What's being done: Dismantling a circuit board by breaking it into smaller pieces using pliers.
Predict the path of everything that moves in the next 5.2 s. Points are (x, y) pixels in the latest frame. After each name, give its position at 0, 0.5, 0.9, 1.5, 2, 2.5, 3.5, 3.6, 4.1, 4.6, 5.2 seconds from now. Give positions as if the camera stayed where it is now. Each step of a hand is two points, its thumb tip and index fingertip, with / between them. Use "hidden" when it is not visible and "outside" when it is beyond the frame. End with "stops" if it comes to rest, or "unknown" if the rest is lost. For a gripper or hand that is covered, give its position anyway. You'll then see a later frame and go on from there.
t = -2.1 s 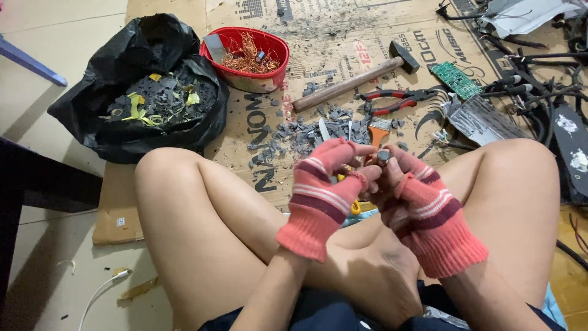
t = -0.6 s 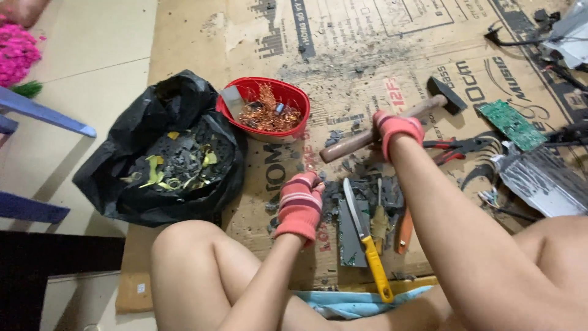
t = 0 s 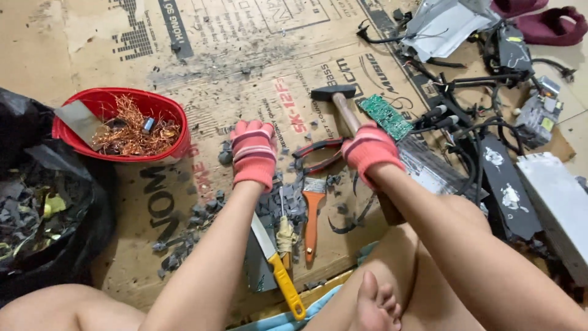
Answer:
wooden-handled hammer: (362, 145) (316, 183) (310, 180) (310, 158) (368, 108) (381, 153) (368, 163) (380, 151) (385, 145) (385, 149) (385, 168)
small copper wire coil: hidden hidden hidden hidden (331, 105) (331, 105) (331, 105) (331, 105) (331, 105) (331, 105) (344, 122)
left hand: (274, 140)/(273, 136) (239, 178)/(232, 169) (232, 190)/(222, 178) (234, 193)/(222, 180) (235, 193)/(224, 181) (236, 192)/(226, 182) (284, 169)/(280, 162) (281, 173)/(276, 163) (273, 174)/(268, 167) (275, 173)/(272, 168) (327, 118)/(318, 111)
right hand: (356, 145)/(364, 143) (300, 174)/(305, 146) (290, 167)/(288, 158) (294, 147)/(292, 136) (359, 95)/(364, 79) (373, 129)/(382, 119) (353, 147)/(360, 135) (375, 129)/(372, 121) (366, 121)/(377, 126) (370, 132)/(379, 121) (377, 161)/(383, 141)

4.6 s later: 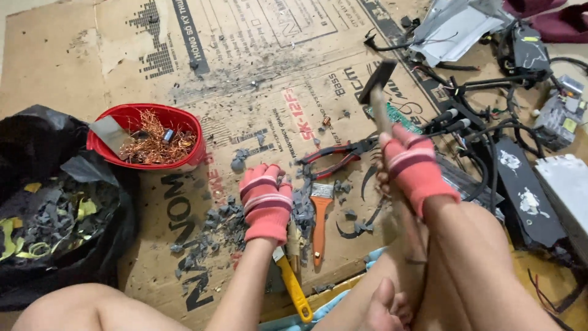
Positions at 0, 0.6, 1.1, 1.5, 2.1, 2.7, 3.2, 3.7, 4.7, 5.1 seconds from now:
wooden-handled hammer: (393, 156) (396, 175) (396, 190) (385, 191) stops
small copper wire coil: (326, 121) (344, 134) (359, 144) (338, 193) (331, 251) (326, 250) (311, 238) (298, 250) (294, 256) (257, 250)
left hand: (288, 181)/(285, 177) (339, 128)/(330, 121) (352, 139)/(354, 129) (314, 191)/(314, 177) (313, 230)/(306, 210) (311, 227)/(306, 225) (263, 232)/(262, 225) (298, 230)/(295, 217) (282, 226)/(282, 220) (246, 227)/(255, 222)
right hand: (377, 140)/(388, 130) (386, 168)/(393, 148) (388, 181)/(383, 159) (360, 225)/(348, 206) (327, 275)/(333, 222) (328, 261)/(331, 238) (343, 232)/(343, 218) (301, 263)/(304, 240) (295, 269)/(307, 269) (286, 282)/(284, 275)

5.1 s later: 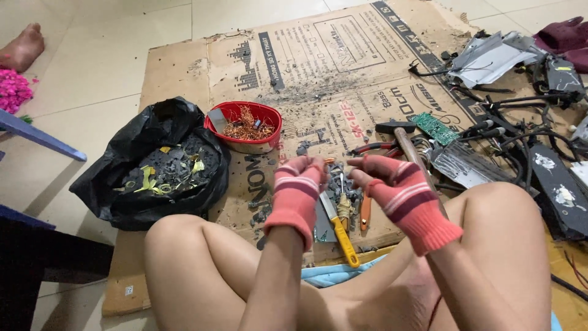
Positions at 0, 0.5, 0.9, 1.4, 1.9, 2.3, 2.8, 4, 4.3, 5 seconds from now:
small copper wire coil: (330, 161) (339, 179) (371, 173) (371, 182) (383, 183) (393, 183) hidden hidden hidden hidden
left hand: (319, 159)/(323, 163) (358, 178)/(356, 168) (369, 172)/(374, 176) (369, 179)/(372, 183) (353, 199)/(346, 201) (399, 188)/(392, 183) (420, 188)/(412, 190) (401, 169)/(395, 171) (394, 171)/(393, 177) (344, 200)/(343, 196)
right hand: (349, 171)/(347, 172) (361, 177)/(356, 180) (383, 185)/(374, 188) (373, 191)/(374, 177) (389, 183)/(380, 177) (411, 181)/(403, 182) (427, 193)/(417, 193) (406, 180)/(407, 177) (390, 177)/(383, 179) (349, 189)/(357, 202)

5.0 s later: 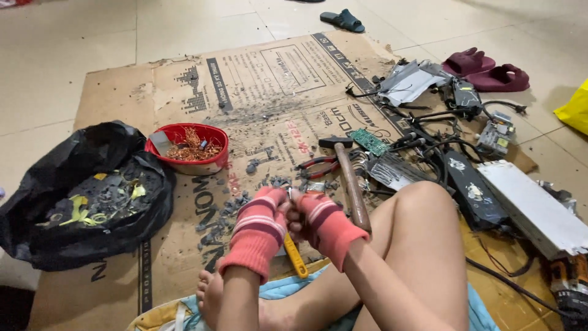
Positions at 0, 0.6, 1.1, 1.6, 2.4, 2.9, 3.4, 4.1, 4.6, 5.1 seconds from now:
small copper wire coil: hidden hidden (317, 192) (322, 195) (321, 194) (327, 187) (329, 185) (316, 188) (306, 189) (306, 193)
left hand: (288, 204)/(288, 201) (294, 207)/(295, 207) (310, 201)/(311, 205) (316, 204)/(318, 200) (315, 208)/(316, 208) (326, 203)/(329, 204) (327, 197)/(328, 201) (316, 199)/(320, 200) (301, 193)/(304, 189) (301, 196)/(305, 198)
right hand: (290, 193)/(297, 205) (292, 202)/(296, 204) (326, 201)/(316, 210) (326, 201)/(322, 212) (322, 201)/(324, 213) (333, 195)/(332, 207) (336, 189)/(334, 198) (324, 200)/(324, 204) (314, 199)/(306, 192) (308, 188)/(303, 197)

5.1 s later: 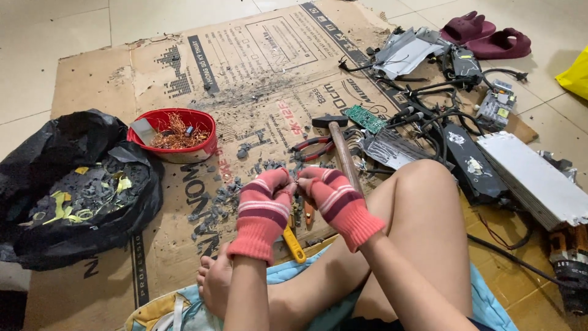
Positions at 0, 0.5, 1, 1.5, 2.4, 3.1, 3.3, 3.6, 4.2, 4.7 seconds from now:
small copper wire coil: (296, 182) (311, 184) (314, 183) (315, 183) (305, 181) (314, 177) (314, 179) (311, 182) (309, 186) (306, 187)
left hand: (291, 186)/(296, 187) (307, 184)/(312, 186) (307, 195)/(319, 197) (308, 198)/(317, 199) (295, 191)/(303, 185) (315, 181)/(313, 186) (317, 184)/(315, 188) (312, 185)/(310, 189) (303, 188)/(306, 193) (299, 192)/(301, 192)
right hand: (298, 177)/(293, 187) (311, 178)/(321, 186) (311, 182)/(308, 188) (319, 188)/(311, 187) (317, 180)/(311, 187) (327, 180)/(317, 186) (319, 181)/(315, 188) (314, 182)/(309, 188) (316, 188)/(308, 198) (317, 194)/(305, 204)

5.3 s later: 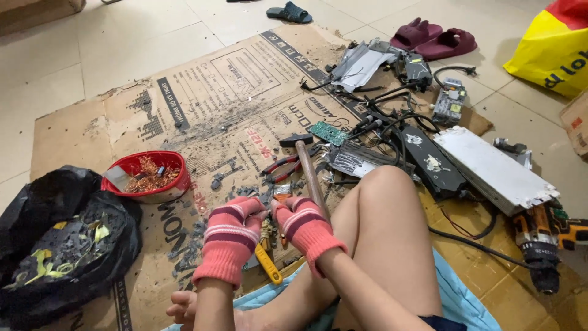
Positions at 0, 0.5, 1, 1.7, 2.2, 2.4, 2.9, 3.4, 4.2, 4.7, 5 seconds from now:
small copper wire coil: (269, 209) (232, 230) (217, 249) hidden hidden hidden (196, 238) (207, 222) (198, 227) (193, 230) (191, 234)
left hand: (262, 214)/(265, 214) (221, 234)/(231, 237) (211, 253)/(216, 255) (154, 288)/(165, 286) outside outside outside outside outside outside outside
right hand: (275, 210)/(276, 217) (239, 230)/(240, 235) (219, 241)/(220, 250) (241, 217)/(246, 225) (196, 231)/(209, 214) (183, 245)/(187, 252) (190, 207)/(182, 218) (235, 163)/(239, 166) (154, 264)/(158, 276) (164, 245)/(174, 259) (168, 240)/(176, 250)

